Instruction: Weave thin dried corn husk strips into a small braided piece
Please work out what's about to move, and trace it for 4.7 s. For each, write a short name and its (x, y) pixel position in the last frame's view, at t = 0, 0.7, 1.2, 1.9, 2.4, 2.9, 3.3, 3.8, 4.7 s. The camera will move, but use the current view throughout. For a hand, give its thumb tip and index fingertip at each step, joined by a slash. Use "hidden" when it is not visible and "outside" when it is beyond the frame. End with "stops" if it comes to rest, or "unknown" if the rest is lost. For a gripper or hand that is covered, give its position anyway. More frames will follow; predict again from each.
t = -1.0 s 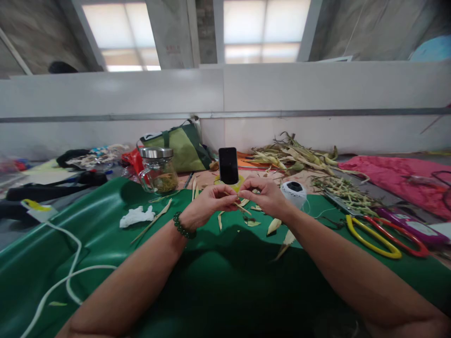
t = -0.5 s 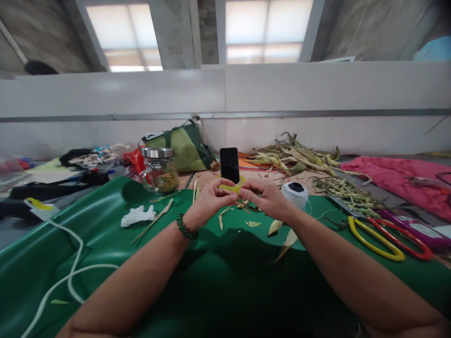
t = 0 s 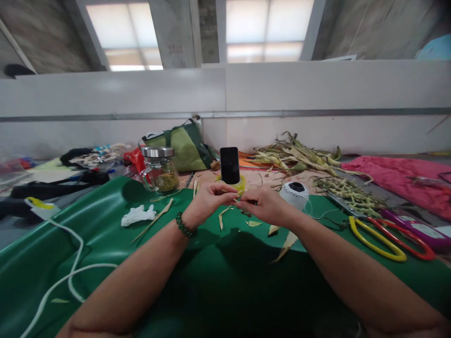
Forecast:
thin braided corn husk strips: (237, 200) (236, 199) (236, 195) (235, 191) (236, 195) (239, 199) (240, 190) (236, 188) (227, 196)
left hand: (241, 196)/(237, 194) (240, 197)/(237, 181) (240, 192)/(230, 167) (239, 198)/(243, 191) (242, 197)/(243, 199) (247, 207)/(248, 205) (247, 189)/(244, 202) (237, 187)/(236, 196) (235, 189)/(230, 198)
right hand: (236, 203)/(248, 212) (236, 203)/(233, 194) (236, 196)/(234, 195) (238, 197)/(235, 200) (239, 192)/(239, 195) (238, 194)/(241, 202) (240, 185)/(241, 193) (239, 185)/(239, 191) (230, 197)/(237, 206)

